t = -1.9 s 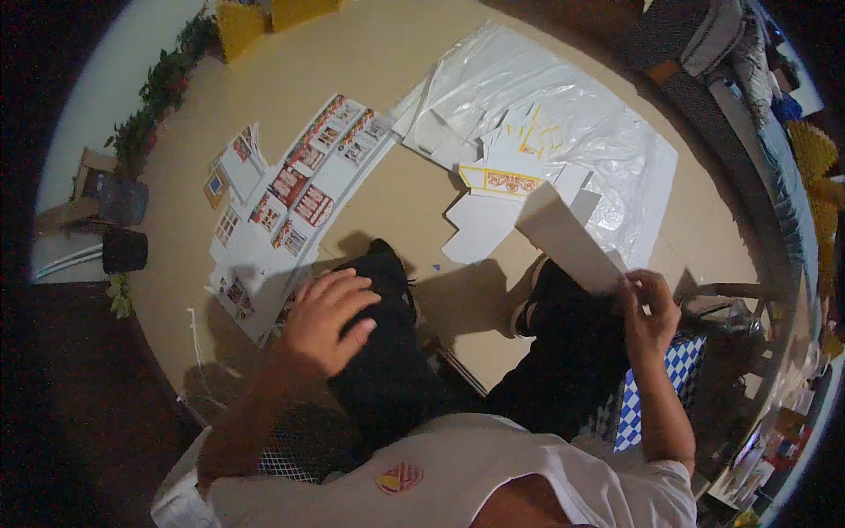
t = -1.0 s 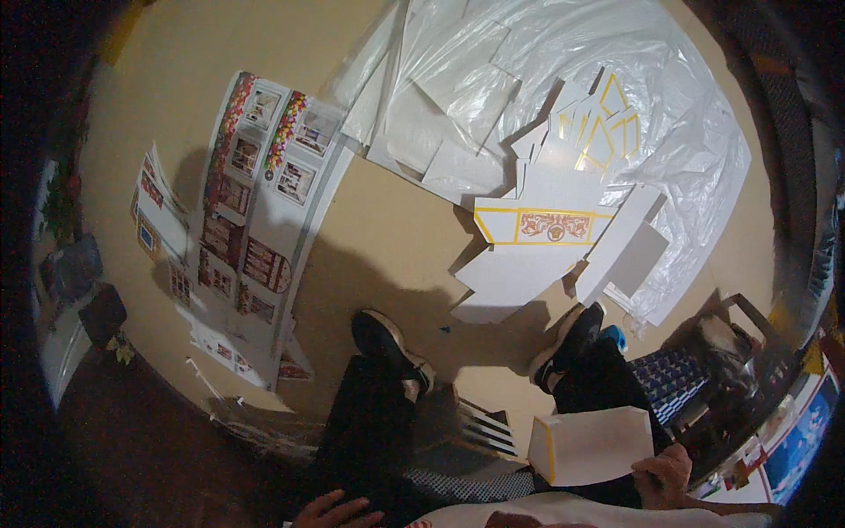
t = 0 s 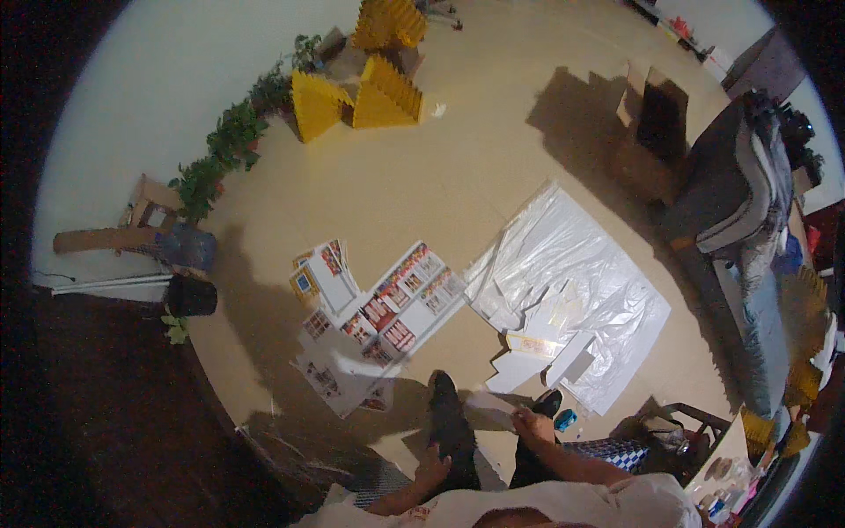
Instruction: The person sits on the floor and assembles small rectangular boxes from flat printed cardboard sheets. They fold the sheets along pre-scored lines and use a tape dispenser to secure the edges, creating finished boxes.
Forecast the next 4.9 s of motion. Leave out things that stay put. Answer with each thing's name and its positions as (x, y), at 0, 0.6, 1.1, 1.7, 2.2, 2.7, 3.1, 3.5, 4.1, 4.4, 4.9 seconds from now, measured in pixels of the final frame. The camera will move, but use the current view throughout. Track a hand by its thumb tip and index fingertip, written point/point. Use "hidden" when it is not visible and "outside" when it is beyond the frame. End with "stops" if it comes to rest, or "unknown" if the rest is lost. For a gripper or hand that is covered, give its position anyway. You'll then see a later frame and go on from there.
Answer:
folded white paper box with yellow trim: (494, 411) (557, 349) (575, 308) (589, 188) (628, 149) (660, 129) (660, 129) hidden hidden hidden hidden
large brown cardboard box: (655, 125) (655, 125) (655, 125) (655, 125) (655, 125) (655, 125) (655, 125) (653, 137) (639, 134) (592, 134) (560, 157)
left hand: (443, 453)/(434, 444) (359, 349)/(362, 350) (329, 324)/(333, 326) (314, 123)/(320, 129) (465, 52)/(468, 58) (508, 69)/(503, 78) (592, 99)/(589, 102) (615, 134)/(612, 139) (612, 90)/(611, 96) (571, 96)/(569, 103) (537, 131)/(534, 139)
right hand: (516, 419)/(517, 414) (584, 373)/(585, 373) (608, 315)/(607, 319) (605, 158)/(606, 168) (649, 112)/(649, 121) (586, 129)/(585, 134) (511, 168)/(507, 171) (430, 100)/(428, 102) (403, 116)/(401, 120) (378, 164)/(378, 171) (347, 259)/(351, 271)

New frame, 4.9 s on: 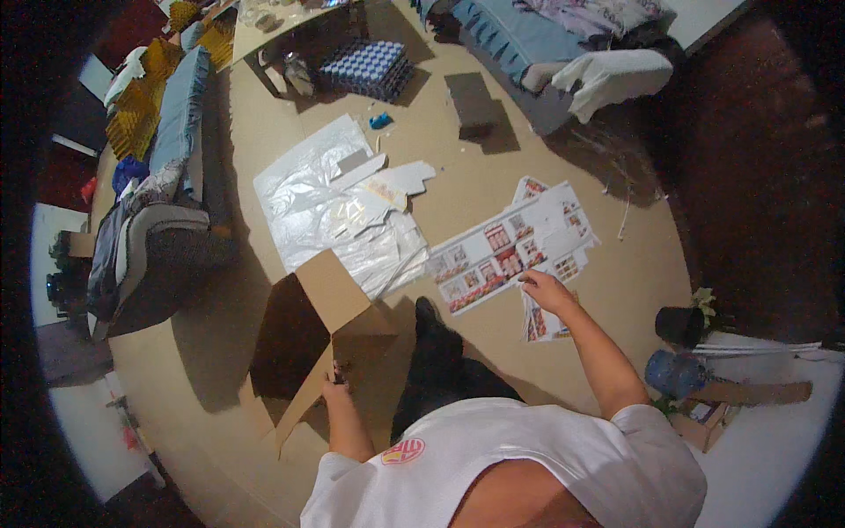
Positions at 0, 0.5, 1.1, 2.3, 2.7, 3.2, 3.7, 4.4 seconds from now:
large brown cardboard box: (310, 341) (323, 316) (358, 258) (432, 286) (433, 261) (431, 271) (423, 251) (384, 209)
left hand: (323, 371)/(328, 363) (330, 344)/(339, 339) (374, 319)/(378, 317) (522, 294)/(530, 291) (469, 212)/(475, 226) (466, 207)/(466, 216) (463, 189)/(468, 206) (401, 162)/(397, 167)
right hand: (525, 287)/(523, 278) (589, 273)/(586, 273) (594, 82)/(604, 65) (460, 79)/(461, 78) (436, 60)/(437, 59) (436, 39)/(435, 36) (396, 53)/(397, 53) unknown

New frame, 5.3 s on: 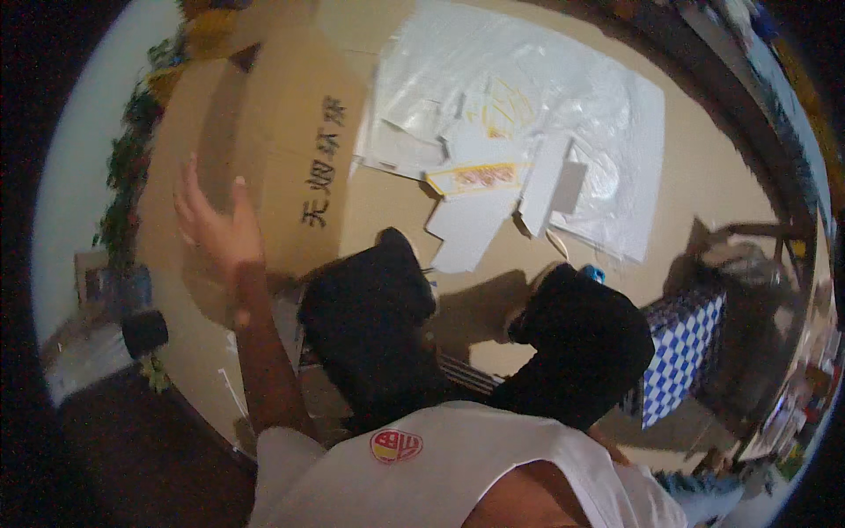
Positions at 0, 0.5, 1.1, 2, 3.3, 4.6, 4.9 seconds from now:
large brown cardboard box: (257, 165) (244, 181) (257, 155) (249, 170) stops
printed box sheet with yellow border and red ornament: (551, 185) (551, 185) (551, 185) (551, 165) (504, 192) (486, 231) (484, 242)
left hand: (238, 175)/(200, 165) (348, 228)/(353, 193) (279, 226)/(261, 215) (450, 172)/(433, 148) (482, 145)/(437, 92) (462, 167)/(462, 158) (452, 144)/(461, 142)

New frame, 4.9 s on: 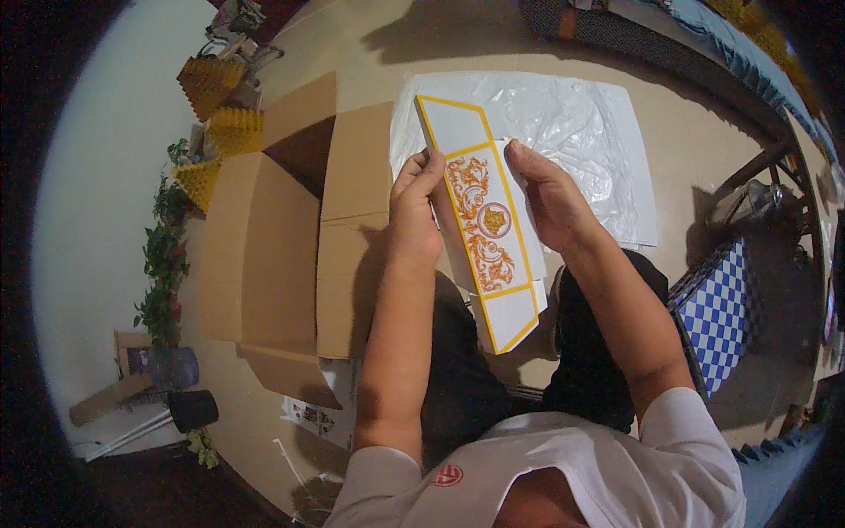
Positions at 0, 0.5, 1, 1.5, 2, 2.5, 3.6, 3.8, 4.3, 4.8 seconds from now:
printed box sheet with yellow border and red ornament: (482, 222) (493, 203) (458, 178) (455, 174) (428, 156) (462, 112) (505, 159) (508, 159) (505, 221) (501, 214)
left hand: (436, 153)/(443, 154) (499, 162)/(455, 142) (443, 143)/(448, 141) (452, 147)/(462, 149) (408, 140)/(423, 135) (490, 170)/(429, 123) (502, 198)/(490, 133) (514, 193)/(467, 125) (498, 189)/(490, 175) (490, 179)/(484, 175)
right hand: (515, 143)/(491, 153) (523, 138)/(493, 144) (477, 174)/(465, 179) (464, 189)/(463, 184) (463, 217)/(464, 211) (518, 130)/(504, 122) (578, 109)/(555, 115) (578, 106)/(550, 107) (531, 154)/(514, 162) (523, 158)/(530, 141)

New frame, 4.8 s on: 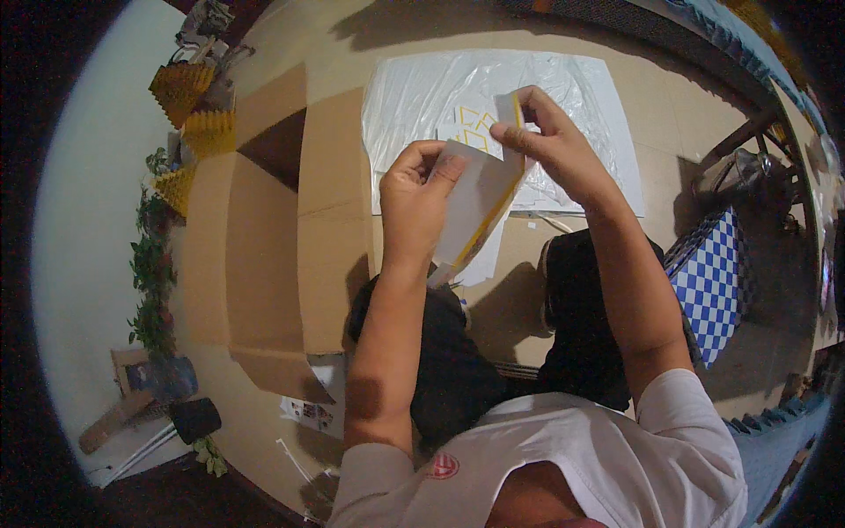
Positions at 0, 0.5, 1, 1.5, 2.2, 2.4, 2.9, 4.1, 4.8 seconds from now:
printed box sheet with yellow border and red ornament: (479, 191) (479, 188) (485, 194) (486, 201) (454, 135) (457, 143) (484, 174) (520, 174) (507, 152)
left hand: (464, 156)/(458, 153) (442, 151)/(437, 150) (479, 160)/(466, 150) (478, 163)/(470, 149) (427, 139)/(421, 132) (434, 139)/(420, 132) (463, 152)/(453, 149) (498, 172)/(489, 171) (490, 161)/(485, 164)
right hand: (497, 131)/(504, 114) (514, 105)/(525, 109) (496, 138)/(467, 127) (494, 151)/(465, 132) (503, 121)/(492, 86) (493, 124)/(483, 105) (627, 219)/(628, 210) (600, 278)/(597, 280) (595, 239)/(593, 241)

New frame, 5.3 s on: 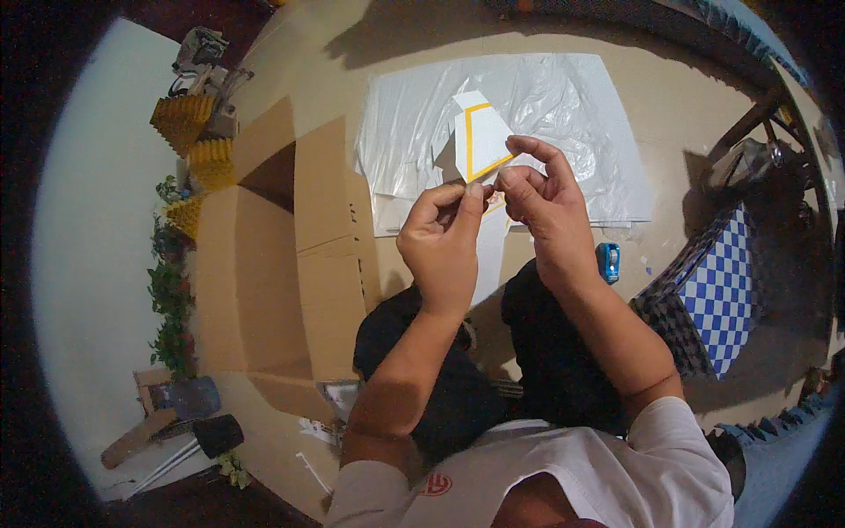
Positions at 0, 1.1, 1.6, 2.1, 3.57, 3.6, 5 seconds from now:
printed box sheet with yellow border and red ornament: (485, 148) (482, 156) (491, 194) (489, 225) (495, 243) stops
left hand: (474, 188)/(470, 189) (459, 210)/(462, 210) (458, 212)/(457, 206) (462, 222)/(455, 211) (484, 234)/(478, 220) (481, 230)/(475, 218) (454, 216)/(462, 211)
right hand: (504, 175)/(510, 144) (478, 201)/(520, 137) (492, 206)/(520, 142) (507, 211)/(492, 192) (502, 222)/(502, 219) (501, 223)/(501, 217) (513, 210)/(500, 196)

